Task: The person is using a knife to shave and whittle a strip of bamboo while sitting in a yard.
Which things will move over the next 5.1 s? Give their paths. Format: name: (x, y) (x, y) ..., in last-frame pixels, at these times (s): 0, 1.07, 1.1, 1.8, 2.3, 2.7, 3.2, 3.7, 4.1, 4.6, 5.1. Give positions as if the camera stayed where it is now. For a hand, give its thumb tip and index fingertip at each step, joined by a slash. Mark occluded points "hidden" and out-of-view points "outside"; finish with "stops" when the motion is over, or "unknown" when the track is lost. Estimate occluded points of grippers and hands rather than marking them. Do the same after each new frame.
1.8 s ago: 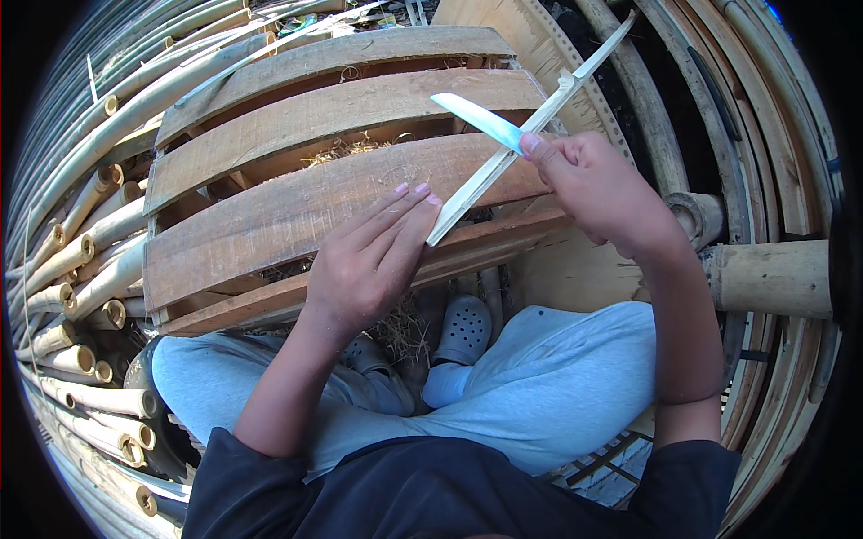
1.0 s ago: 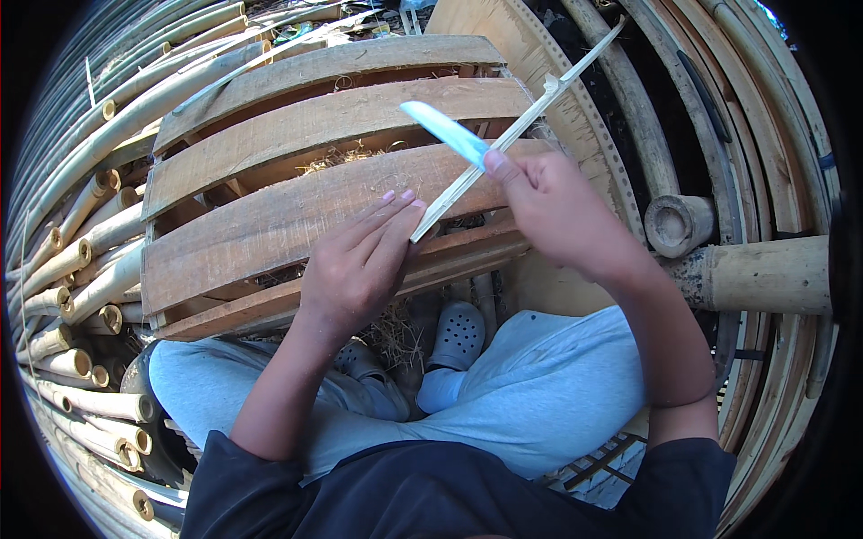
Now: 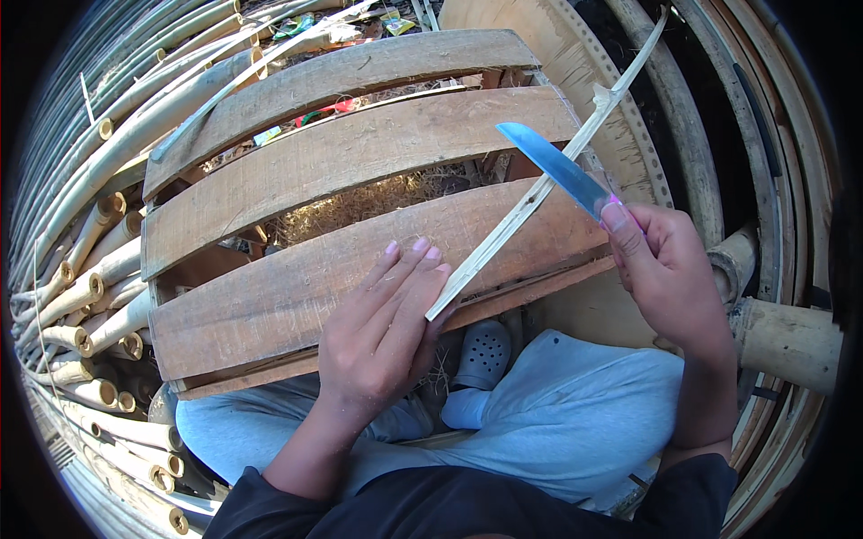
knife with pink handle: (580, 185) (573, 196) (558, 195) (530, 205) (532, 217) (533, 213) (464, 285) (512, 241) (503, 254) (489, 250) (486, 250)
long thin bamboo strip: (556, 168) (566, 161) (560, 161) (573, 192) (556, 195) (556, 196) (557, 192) (558, 200) (560, 200) (543, 198) (542, 195)
left hand: (435, 290)/(440, 267) (399, 304)/(417, 271) (392, 306)/(409, 273) (403, 347)/(431, 317) (393, 345)/(424, 317) (392, 347)/(422, 319) (399, 342)/(423, 318) (400, 350)/(429, 327) (410, 356)/(436, 335) (410, 360)/(431, 341) (411, 360)/(432, 342)
right hand: (601, 208)/(605, 255) (600, 233)/(591, 251) (590, 221)/(581, 239) (550, 225)/(556, 271) (551, 237)/(555, 286) (554, 233)/(557, 285) (476, 319)/(503, 349) (534, 268)/(543, 306) (523, 279)/(536, 312) (507, 273)/(523, 308) (505, 274)/(525, 310)

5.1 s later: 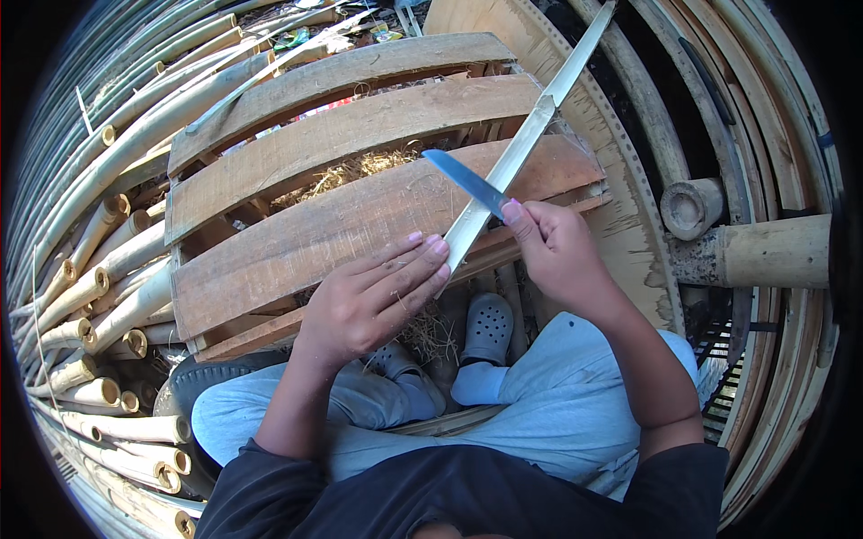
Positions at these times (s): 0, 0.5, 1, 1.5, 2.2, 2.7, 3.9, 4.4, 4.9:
knife with pink handle: (485, 193) (487, 186) (489, 184) (495, 180) (493, 180) (494, 181) (537, 165) (530, 172) (568, 152)
long thin bamboo strip: (525, 139) (524, 140) (526, 139) (527, 141) (526, 139) (527, 135) (500, 165) (551, 167) (528, 182)
left hand: (430, 290)/(449, 267) (429, 295)/(448, 268) (429, 294)/(447, 270) (431, 296)/(448, 273) (428, 301)/(445, 277) (426, 291)/(437, 270) (318, 277)/(310, 261) (366, 300)/(390, 248) (356, 279)/(397, 233)
right hand: (503, 207)/(523, 245) (504, 204)/(515, 241) (510, 199)/(515, 238) (499, 209)/(508, 247) (509, 203)/(506, 241) (506, 208)/(507, 249) (540, 186)/(546, 144) (541, 189)/(546, 145) (585, 184)/(583, 181)

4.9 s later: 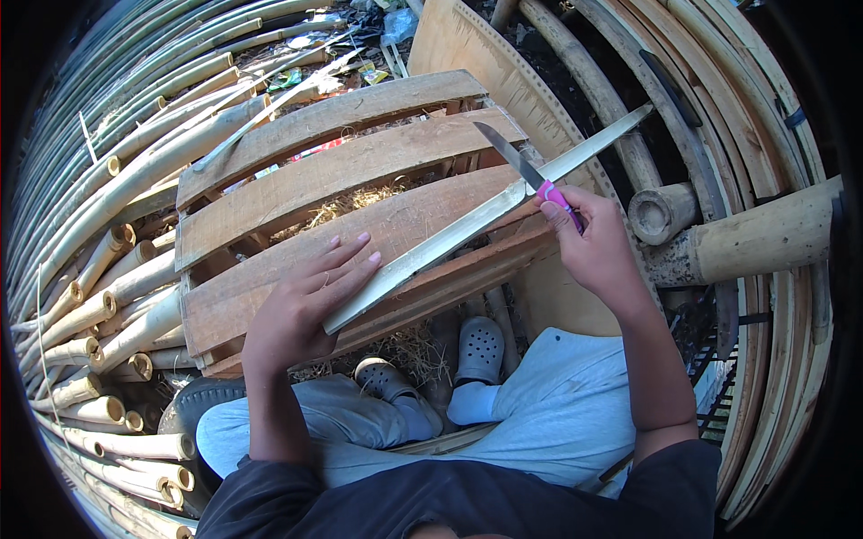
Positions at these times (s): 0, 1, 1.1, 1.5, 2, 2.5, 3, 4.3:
knife with pink handle: (531, 177) (532, 183) (528, 186) (538, 171) (562, 159) (577, 158) (515, 194) (528, 180)
left hand: (347, 301)/(380, 259) (371, 311)/(397, 273) stops
right hand: (548, 204)/(548, 201) (545, 189)/(551, 235) (538, 197)/(540, 242) (542, 189)/(541, 233) (575, 177)/(557, 216) (577, 172)/(567, 209) (521, 214)/(523, 247) (533, 196)/(534, 240)

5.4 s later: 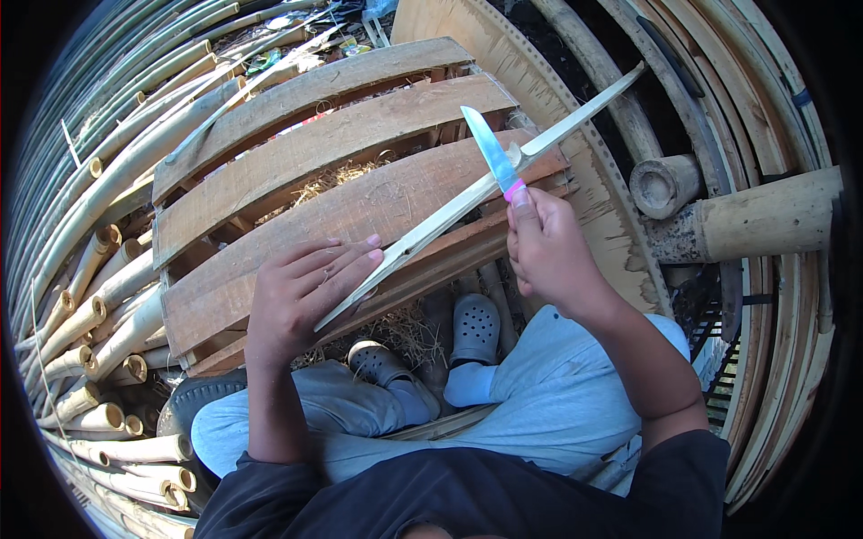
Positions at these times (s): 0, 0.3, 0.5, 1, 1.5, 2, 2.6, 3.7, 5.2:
knife with pink handle: (503, 171) (524, 147) (475, 192) (474, 191) (458, 196) (474, 186) (515, 136) (474, 179) (453, 200)
right hand: (509, 190)/(510, 225) (537, 163)/(534, 198) (490, 211)/(499, 244) (490, 207)/(500, 247) (480, 214)/(491, 249) (492, 199)/(503, 236) (518, 157)/(521, 190) (488, 195)/(500, 233) (471, 220)/(487, 246)

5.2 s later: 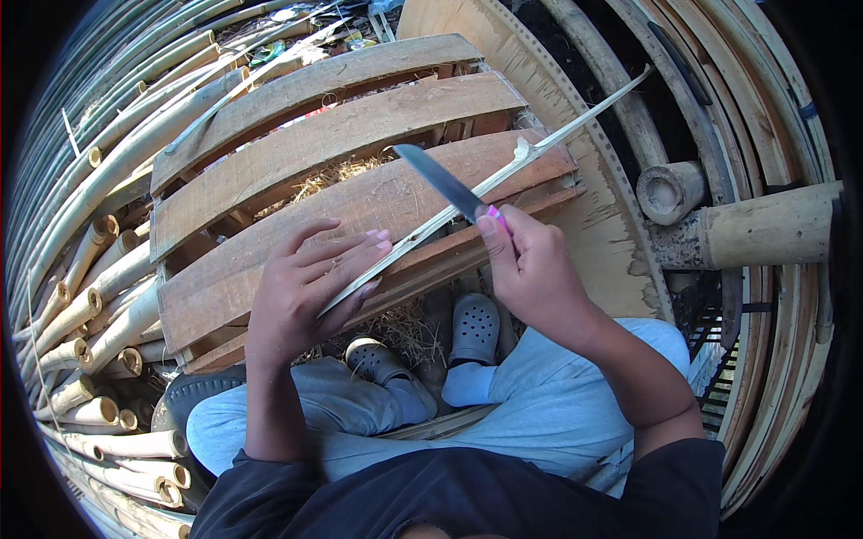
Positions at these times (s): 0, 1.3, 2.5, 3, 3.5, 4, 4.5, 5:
knife with pink handle: (464, 199) (510, 170) (537, 131) (520, 145) (509, 151) (499, 161) (489, 164) (471, 181)
left hand: (366, 289)/(391, 248) (371, 289)/(393, 249) (363, 275)/(380, 249) (366, 272)/(381, 249) (367, 272)/(381, 248) (363, 270)/(379, 247) (370, 270)/(384, 244) (375, 273)/(386, 242)
right hand: (482, 220)/(496, 247) (523, 189)/(526, 231) (547, 151)/(542, 192) (520, 169)/(524, 203) (519, 169)/(517, 208) (509, 182)/(508, 220) (512, 179)/(505, 219) (484, 205)/(482, 232)

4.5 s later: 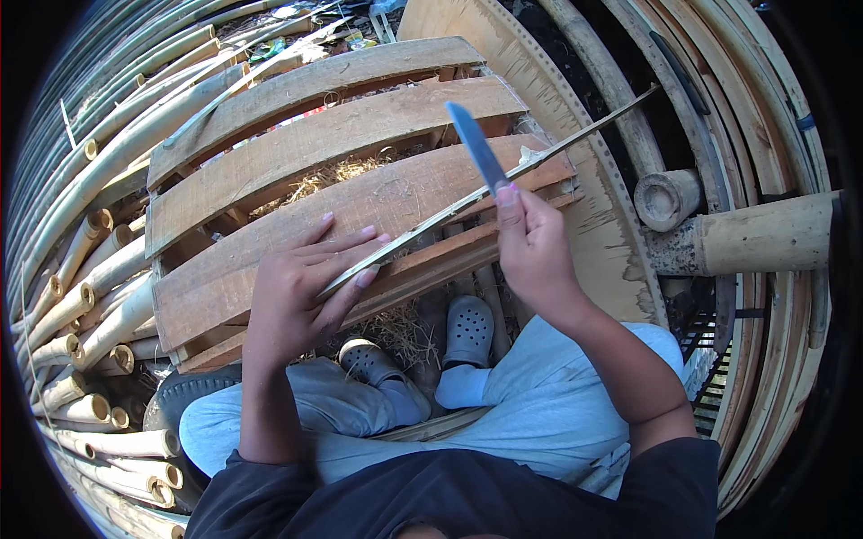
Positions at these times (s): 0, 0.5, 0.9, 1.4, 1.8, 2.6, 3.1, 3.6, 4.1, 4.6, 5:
knife with pink handle: (491, 168) (473, 184) (474, 188) (528, 154) (443, 230) (526, 153) (489, 179) (505, 161) (419, 235) (435, 220) (502, 164)
long thin bamboo strip: (495, 185) (496, 186) (500, 190) (499, 188) (507, 183) (527, 177) (524, 165) (522, 163) (523, 165) (521, 168) (531, 165)
left hand: (370, 271)/(385, 245) (375, 274)/(387, 243) (372, 286)/(398, 246) (371, 289)/(395, 249) (374, 283)/(399, 240) (390, 291)/(408, 260) (381, 263)/(398, 234) (380, 264)/(392, 236) (394, 268)/(399, 235) (392, 271)/(392, 246) (388, 263)/(413, 222)
right hand: (513, 184)/(505, 223) (486, 209)/(483, 235) (478, 223)/(479, 245) (522, 187)/(516, 212) (455, 256)/(462, 277) (506, 175)/(513, 209) (503, 200)/(504, 240) (487, 205)/(481, 249) (437, 264)/(441, 301) (446, 247)/(446, 286) (520, 189)/(511, 223)

